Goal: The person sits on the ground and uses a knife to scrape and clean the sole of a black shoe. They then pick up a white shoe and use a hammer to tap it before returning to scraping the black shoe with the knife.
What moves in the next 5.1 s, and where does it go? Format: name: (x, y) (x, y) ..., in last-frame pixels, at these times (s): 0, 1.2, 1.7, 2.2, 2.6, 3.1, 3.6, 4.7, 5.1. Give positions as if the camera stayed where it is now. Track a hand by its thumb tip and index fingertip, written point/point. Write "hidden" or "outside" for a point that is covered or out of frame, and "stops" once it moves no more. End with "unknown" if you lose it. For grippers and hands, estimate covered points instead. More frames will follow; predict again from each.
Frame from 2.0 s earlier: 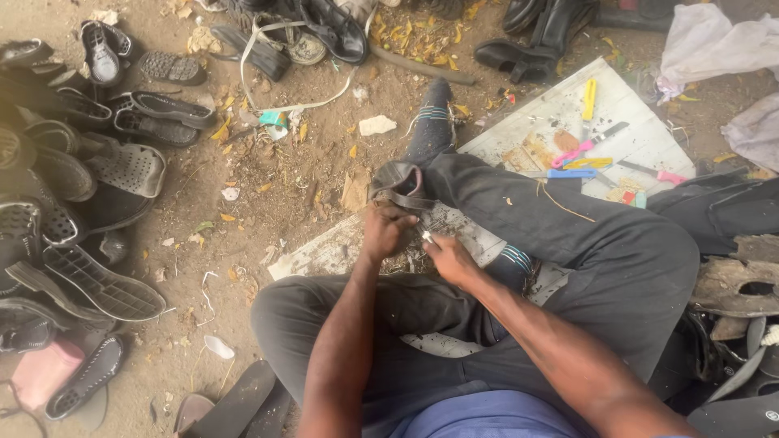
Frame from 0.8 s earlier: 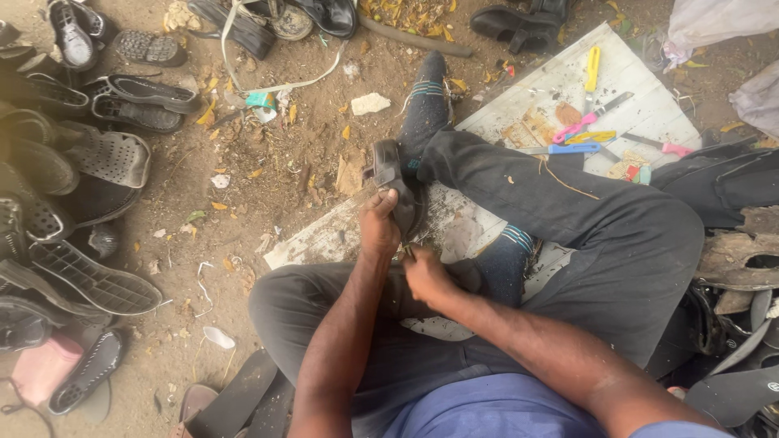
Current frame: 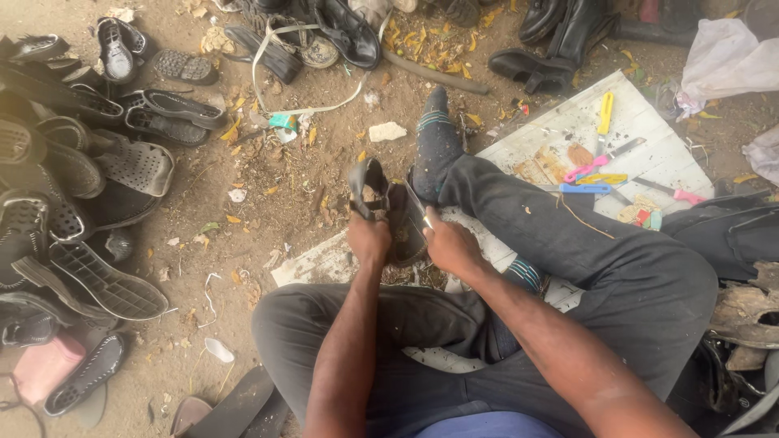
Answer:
knife with white and yellow handle: (420, 209) (407, 209) (413, 242) (401, 219) (395, 245) (408, 263) (425, 264) (448, 247) (438, 243)
worn dark shoe with brownish sole: (392, 213) (381, 215) (389, 218) (385, 222) (381, 232) (394, 239) (410, 256) (409, 236) (62, 145)
left hand: (381, 221)/(370, 219) (393, 191)/(388, 196) (384, 192)/(377, 195) (386, 215)/(379, 220) (369, 222)/(358, 235) (376, 250)/(370, 254) (497, 270)/(489, 246) (386, 250)/(403, 261) (121, 192)/(118, 180)
right hand: (427, 230)/(431, 208) (411, 227)/(412, 219) (414, 254)/(416, 243) (411, 250)/(412, 246) (407, 264)/(402, 250) (434, 287)/(428, 277) (446, 293)/(443, 270) (460, 274)/(461, 253) (452, 270)/(449, 249)

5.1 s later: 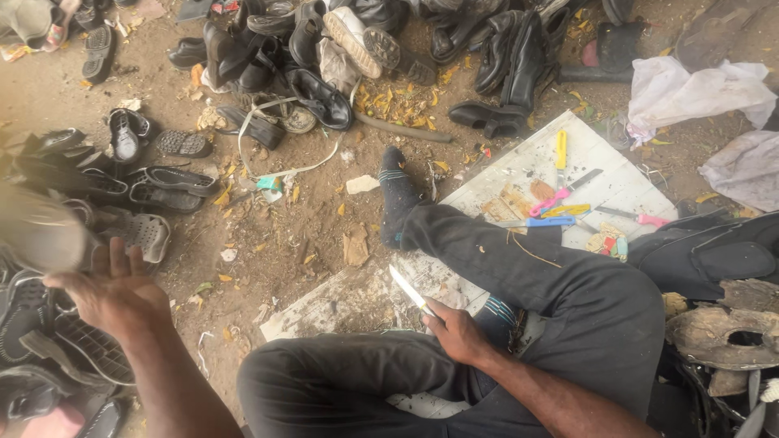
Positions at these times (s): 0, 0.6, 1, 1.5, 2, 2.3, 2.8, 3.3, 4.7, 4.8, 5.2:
knife with white and yellow handle: (411, 293) (492, 111) (487, 94) (397, 268) (409, 296) (394, 306) (403, 312) (393, 312) (378, 298) (380, 303) (373, 323)
black strap shoe: (488, 119) (488, 119) (464, 104) (359, 272) (356, 270) (372, 275) (366, 280) (365, 280) (367, 267) stops
left hand: (96, 269)/(97, 257) (330, 250)/(313, 238) (344, 245)/(332, 236) (351, 283)/(347, 265) (357, 289)/(348, 288) (367, 294)/(370, 291) (364, 293)/(368, 291) (365, 287)/(366, 283) (365, 278)/(361, 273) stops
right hand: (426, 319)/(424, 298) (497, 146)/(509, 129) (481, 140)/(496, 128) (388, 303)/(395, 304) (409, 322)/(420, 331) (394, 341)/(404, 341) (405, 325)/(409, 314) (392, 320)/(396, 305) (384, 306)/(379, 314) (386, 313)/(381, 315) (378, 327)/(376, 333)

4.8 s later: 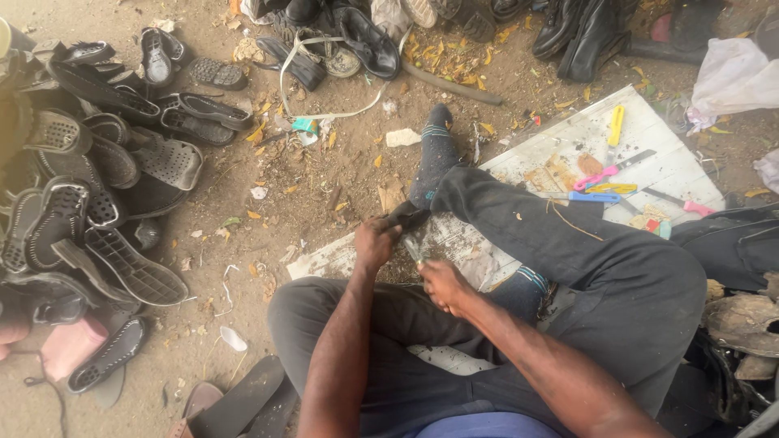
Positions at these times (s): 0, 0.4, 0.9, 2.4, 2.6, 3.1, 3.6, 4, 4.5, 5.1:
knife with white and yellow handle: (415, 253) (407, 271) (426, 280) (450, 285) (457, 280) (453, 245) (450, 254) (445, 253) (433, 243) (429, 258)
black strap shoe: (403, 219) (404, 225) (418, 238) (448, 241) (443, 237) (402, 223) (396, 231) (396, 226) (395, 223) (404, 223)
left hand: (399, 227)/(395, 225) (398, 226)/(396, 229) (414, 229)/(415, 236) (439, 263)/(450, 247) (438, 261)/(440, 260) (444, 236)/(436, 237) (432, 222)/(425, 220) (421, 215)/(421, 215) (413, 214)/(415, 212) (397, 211)/(401, 209)
right hand: (420, 263)/(413, 265) (412, 275)/(409, 281) (424, 290)/(422, 300) (446, 289)/(441, 295) (453, 294)/(450, 303) (461, 254)/(464, 258) (451, 264)/(457, 262) (451, 267)/(455, 264) (435, 260)/(439, 263) (429, 271)/(433, 264)

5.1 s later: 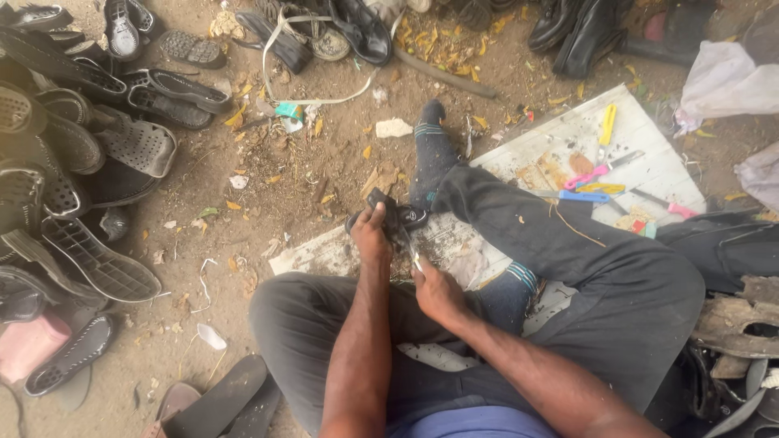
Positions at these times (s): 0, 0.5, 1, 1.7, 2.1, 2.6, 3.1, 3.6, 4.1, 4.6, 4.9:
knife with white and yellow handle: (413, 252) (406, 243) (437, 240) (424, 246) (417, 255) (425, 287) (408, 311) (421, 238) (416, 252) (411, 256) (447, 289)
black strap shoe: (387, 215) (388, 212) (402, 203) (401, 204) (402, 202) (415, 219) (424, 238) (404, 232) (403, 233) (401, 246) (395, 262)
left hand: (380, 203)/(384, 201) (365, 203)/(371, 200) (411, 205)/(410, 210) (405, 225)/(404, 225) (405, 221)/(406, 226) (412, 226)/(417, 228) (409, 224)/(413, 226) (395, 236)/(381, 234) (390, 237)/(381, 233) (381, 271)/(381, 264) (385, 283)/(382, 282)
right hand: (412, 264)/(416, 258) (410, 265)/(413, 259) (437, 248)/(437, 238) (430, 262)/(431, 255) (418, 267)/(417, 261) (425, 301)/(427, 297) (409, 331)/(414, 331) (431, 253)/(427, 231) (419, 261)/(416, 242) (416, 266)/(409, 255) (473, 304)/(454, 279)

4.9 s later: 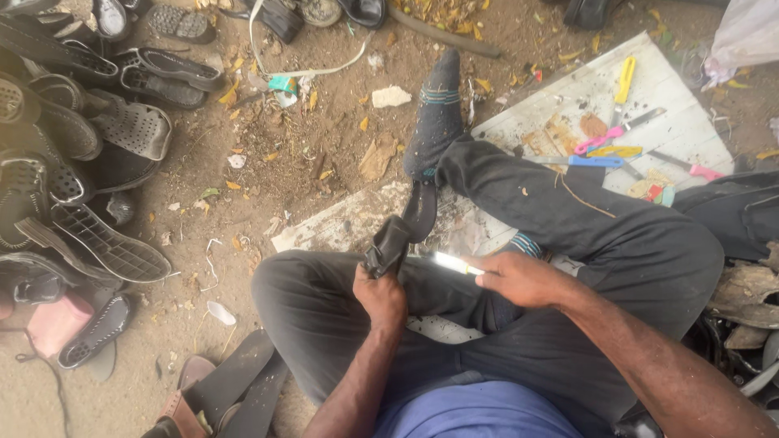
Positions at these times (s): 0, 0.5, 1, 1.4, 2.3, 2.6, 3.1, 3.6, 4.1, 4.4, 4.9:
knife with white and yellow handle: (453, 263) (412, 254) (441, 241) (432, 228) (432, 211) (453, 211) outside outside (362, 182) (448, 194) (449, 208)
black strap shoe: (399, 237) (384, 259) (406, 206) (399, 203) (423, 197) (330, 178) hidden hidden hidden hidden hidden
black leather lace-up shoe: (589, 12) (589, 12) (589, 12) (589, 12) (589, 12) (589, 12) (589, 12) outside (338, 178) (299, 210) (304, 244)
left hand: (389, 258)/(386, 257) (370, 270)/(366, 263) (402, 208)/(389, 212) (374, 214)/(374, 212) (407, 203)/(413, 212) (295, 197)/(311, 206) (348, 158)/(349, 174) (366, 151)/(364, 159) (326, 170)/(331, 174) (384, 207)/(370, 203) (387, 207)/(377, 179)
right hand: (481, 278)/(460, 252) (431, 282)/(420, 257) (457, 262)/(450, 241) (450, 250)/(446, 226) (448, 240)/(447, 216) (466, 243)/(468, 217) (562, 36)/(573, 32) (549, 3)/outside (370, 215)/(380, 208) (436, 230)/(447, 231) (439, 240)/(447, 238)

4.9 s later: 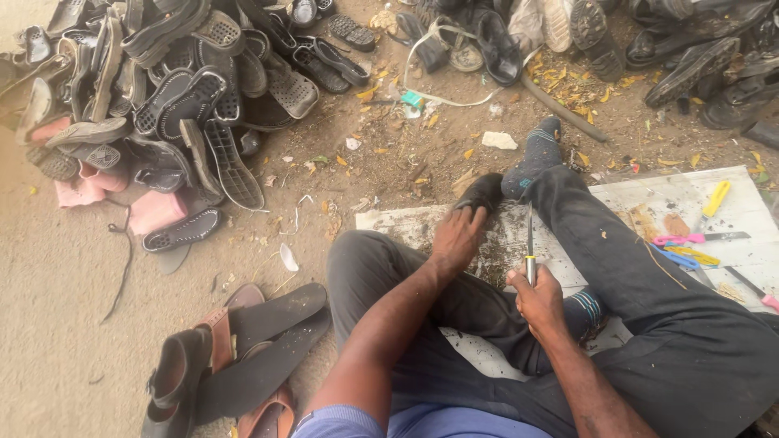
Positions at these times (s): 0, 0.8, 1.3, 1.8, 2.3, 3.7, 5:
knife with white and yellow handle: (531, 249) (513, 271) (476, 217) (485, 226) (490, 244) (484, 269) (499, 274)
black leather lace-up shoe: (477, 202) (476, 207) (474, 204) (482, 203) (477, 207) (490, 207) (506, 220)
left hand: (473, 230)/(476, 203) (471, 223)/(466, 217) (473, 232)/(465, 226) (475, 230)/(471, 226) (469, 221)/(468, 219) (491, 233)/(493, 233) (509, 255)/(505, 247)
right hand: (512, 273)/(519, 275) (509, 276)/(516, 272) (484, 234)/(489, 224) (494, 256)/(497, 238) (498, 263)/(502, 250) (486, 285)/(481, 285) (492, 279)/(486, 284)

